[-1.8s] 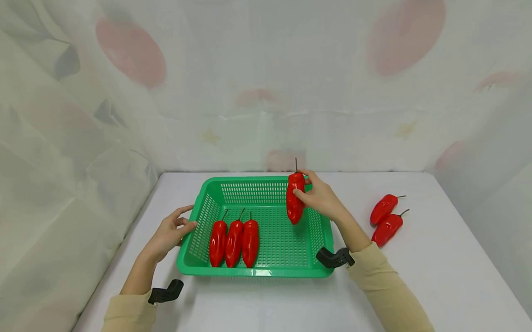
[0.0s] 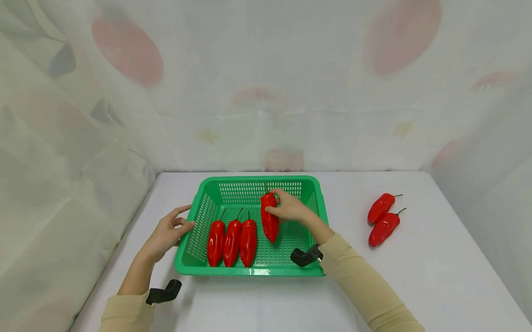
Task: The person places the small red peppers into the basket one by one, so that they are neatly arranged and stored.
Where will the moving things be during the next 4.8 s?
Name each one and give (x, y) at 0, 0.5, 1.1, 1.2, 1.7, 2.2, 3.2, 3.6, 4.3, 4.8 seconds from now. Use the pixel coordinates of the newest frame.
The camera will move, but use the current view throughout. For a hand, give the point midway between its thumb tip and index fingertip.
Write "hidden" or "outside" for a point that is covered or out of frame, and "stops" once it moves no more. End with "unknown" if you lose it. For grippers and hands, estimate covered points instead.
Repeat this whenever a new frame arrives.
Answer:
small red pepper: (269, 218) (265, 226) (265, 232) (264, 234) (265, 237) (265, 238) stops
right hand: (261, 202) (257, 210) (256, 216) (255, 218) (257, 221) (258, 223) (258, 223) (258, 222) (262, 211) (264, 207)

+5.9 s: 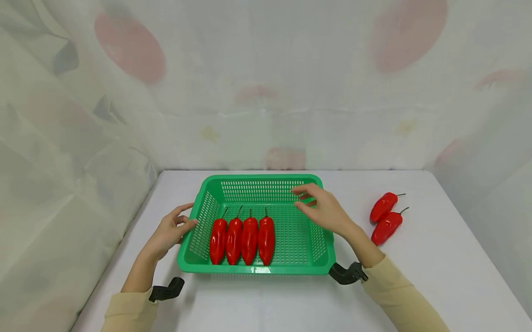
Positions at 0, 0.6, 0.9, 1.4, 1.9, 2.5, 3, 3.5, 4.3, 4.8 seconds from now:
right hand: (289, 200) (318, 197) (334, 194) (367, 192) (391, 200) (402, 209) (401, 216) stops

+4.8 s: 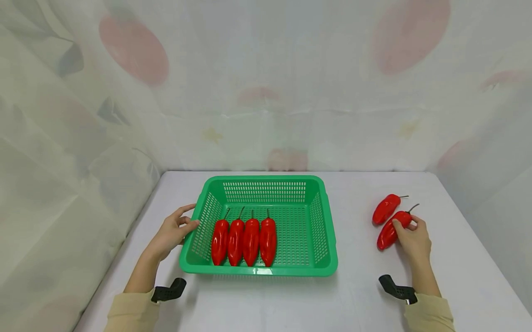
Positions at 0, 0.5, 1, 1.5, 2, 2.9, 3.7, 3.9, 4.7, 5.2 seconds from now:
small red pepper: (392, 231) (392, 228) (390, 224) (387, 217) (380, 208) (360, 193) (341, 187) (335, 189) (315, 193) (302, 199)
right hand: (402, 221) (402, 217) (399, 210) (395, 202) (386, 193) (363, 177) (342, 172) (336, 172) (312, 177) (296, 183)

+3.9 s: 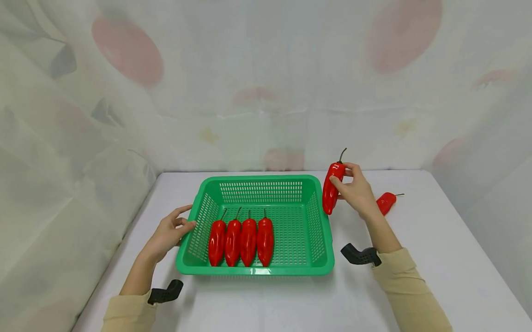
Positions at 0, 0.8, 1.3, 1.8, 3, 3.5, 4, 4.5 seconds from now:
small red pepper: (332, 188) (312, 193) (298, 199) (290, 209) (283, 227) (283, 232) (282, 235) (283, 240)
right hand: (333, 171) (308, 176) (292, 183) (283, 192) (273, 212) (274, 217) (274, 219) (273, 224)

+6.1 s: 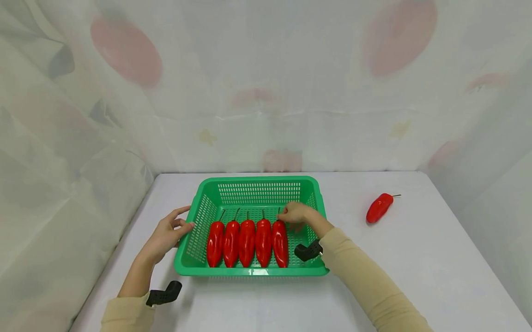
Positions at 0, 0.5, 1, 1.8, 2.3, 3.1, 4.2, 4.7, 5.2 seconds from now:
right hand: (275, 221) (272, 209) (272, 200) (288, 189) (308, 180) (350, 171) (390, 190) (389, 201) (385, 202)

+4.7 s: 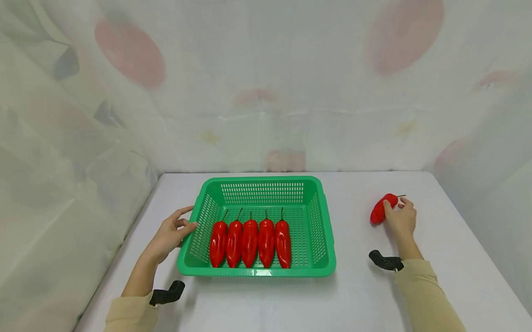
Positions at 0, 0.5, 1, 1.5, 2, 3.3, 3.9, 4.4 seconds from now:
small red pepper: (382, 209) (382, 209) (381, 208) (381, 208) (379, 207) (362, 190) (354, 186) (349, 185)
right hand: (393, 202) (389, 203) (383, 205) (382, 205) (381, 204) (364, 179) (357, 176) (352, 173)

